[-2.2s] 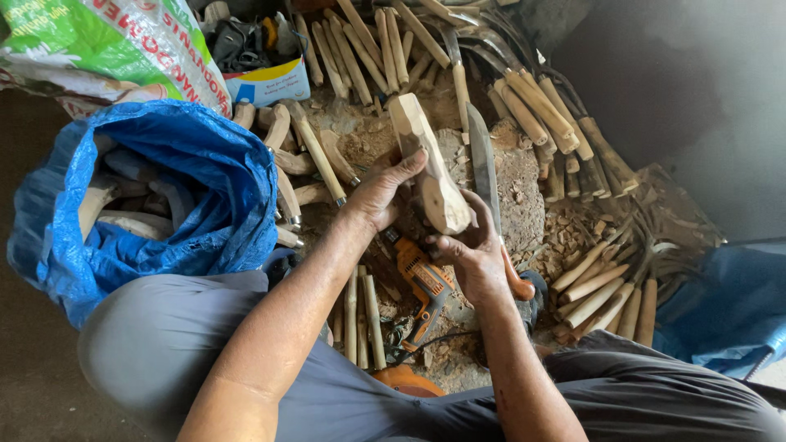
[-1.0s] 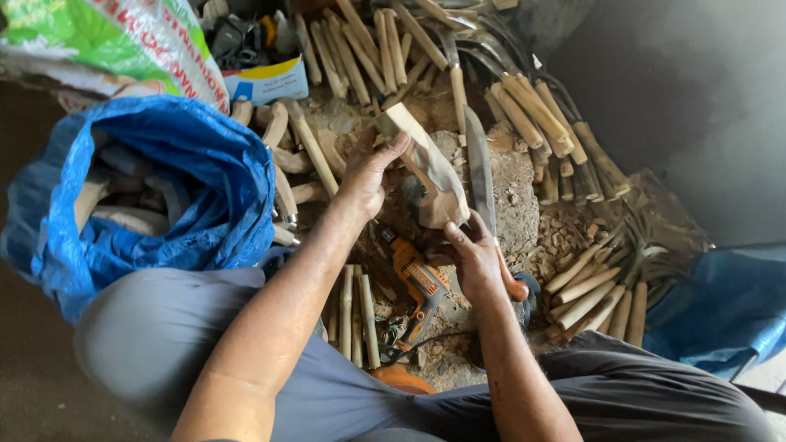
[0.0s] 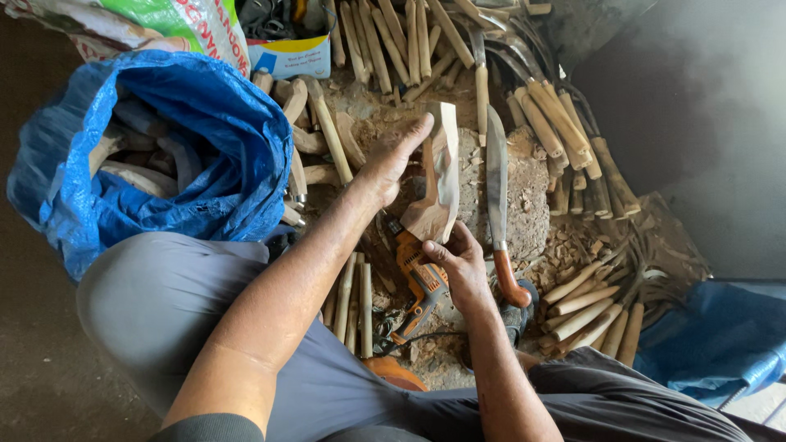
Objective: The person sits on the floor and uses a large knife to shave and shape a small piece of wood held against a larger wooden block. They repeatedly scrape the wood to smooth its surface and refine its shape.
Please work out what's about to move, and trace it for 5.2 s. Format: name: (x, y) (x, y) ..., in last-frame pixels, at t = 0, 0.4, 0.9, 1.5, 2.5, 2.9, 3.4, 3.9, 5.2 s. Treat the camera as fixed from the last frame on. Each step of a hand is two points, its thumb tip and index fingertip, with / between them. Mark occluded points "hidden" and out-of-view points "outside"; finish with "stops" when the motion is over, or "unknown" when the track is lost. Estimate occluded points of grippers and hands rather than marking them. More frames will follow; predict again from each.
carved wooden handle blank: (437, 173) (437, 171) (441, 163) (442, 167) (463, 177) (449, 199) (446, 191) (482, 204) (465, 145)
large knife with orange-brown handle: (497, 206) (497, 206) (497, 206) (497, 206) (497, 206) (497, 206) (507, 196) (530, 186) (569, 183)
left hand: (427, 125)/(436, 127) (437, 130)/(444, 126) (425, 127)/(414, 99) (429, 129)/(423, 101) (454, 163)/(455, 119) (423, 206)/(427, 186) (427, 213)/(425, 186) (461, 204)/(458, 207) (450, 165)/(449, 134)
right hand: (428, 244)/(432, 224) (425, 244)/(428, 224) (447, 233)/(449, 214) (442, 236)/(448, 214) (454, 234)/(462, 215) (498, 221)/(503, 204) (500, 252)/(512, 233) (494, 265)/(499, 269) (515, 256)/(525, 261)

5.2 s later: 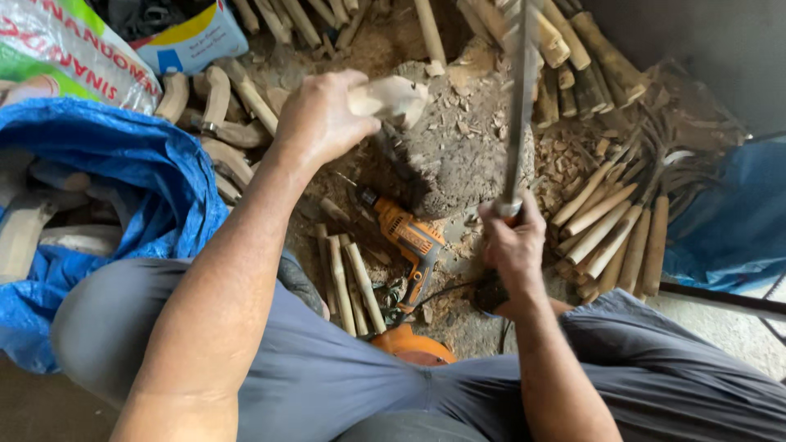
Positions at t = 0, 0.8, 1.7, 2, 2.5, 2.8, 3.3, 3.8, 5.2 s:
carved wooden handle blank: (383, 97) (344, 99) (400, 143) (402, 154) (415, 140) (413, 138) (412, 146) (411, 157) (410, 138)
large knife with orange-brown handle: (517, 123) (444, 132) (456, 124) (426, 158) (445, 157) (459, 128) (456, 131) (431, 144) (430, 173)
left hand: (370, 130)/(359, 88) (337, 118)/(324, 95) (386, 155)/(383, 145) (390, 152)/(389, 145) (406, 140)/(392, 143) (409, 146)/(403, 147) (403, 141)/(391, 150) (398, 147)/(391, 141) (399, 141)/(389, 143)
right hand: (484, 212)/(497, 215) (442, 227)/(452, 226) (452, 214)/(464, 216) (438, 235)/(445, 230) (449, 238)/(455, 240) (461, 229)/(473, 224) (460, 226)/(472, 225) (452, 225)/(462, 225) (446, 237)/(449, 233)

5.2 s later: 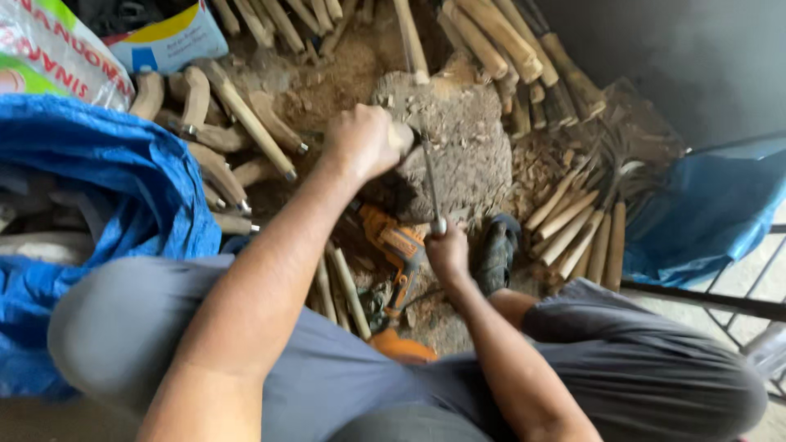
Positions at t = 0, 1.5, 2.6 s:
carved wooden handle blank: (400, 136) (394, 144) (397, 154)
left hand: (391, 139)/(380, 142) (409, 135)/(377, 144) (385, 159)/(372, 142)
right hand: (435, 232)/(438, 228) (418, 246)/(428, 242) (443, 245)/(450, 244)

